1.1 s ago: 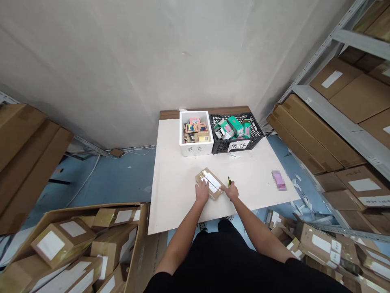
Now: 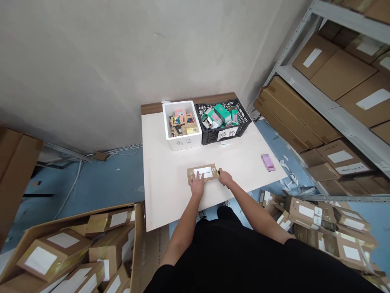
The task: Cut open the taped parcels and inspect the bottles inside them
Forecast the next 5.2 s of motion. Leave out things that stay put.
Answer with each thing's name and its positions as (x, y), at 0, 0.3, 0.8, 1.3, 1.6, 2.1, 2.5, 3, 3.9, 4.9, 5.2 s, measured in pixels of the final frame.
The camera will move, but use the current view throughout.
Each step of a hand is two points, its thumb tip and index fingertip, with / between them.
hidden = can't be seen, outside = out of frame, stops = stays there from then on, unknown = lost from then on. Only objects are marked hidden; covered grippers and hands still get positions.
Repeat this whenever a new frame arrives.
small cardboard parcel with white label: (202, 173) (202, 172) (205, 171) (210, 172) (215, 171) (220, 172) (220, 172) (221, 173) (219, 170) (223, 169) (222, 169)
yellow and black utility knife: (222, 177) (225, 187) (236, 177) (240, 170) stops
left hand: (204, 181)/(204, 173) (205, 181)/(204, 173) (201, 173)/(198, 165) (207, 172)/(198, 170) (207, 175)/(210, 181) (208, 178)/(204, 172) (222, 174)/(220, 178) (226, 191)/(223, 184) (226, 188)/(225, 186) stops
right hand: (219, 178)/(218, 174) (220, 188)/(221, 184) (234, 173)/(236, 174) (229, 167)/(230, 163) (218, 173)/(219, 164) (230, 168)/(227, 158) (225, 170)/(221, 168) (224, 170)/(219, 166) (223, 176)/(215, 172) (229, 182)/(218, 172) (229, 175)/(220, 166)

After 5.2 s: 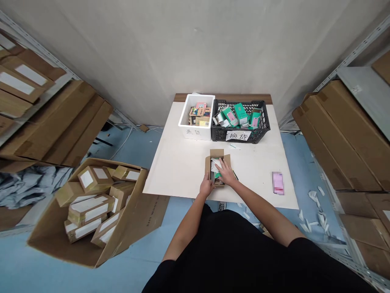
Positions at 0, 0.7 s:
right hand: (220, 177)/(215, 165) (210, 172)/(213, 163)

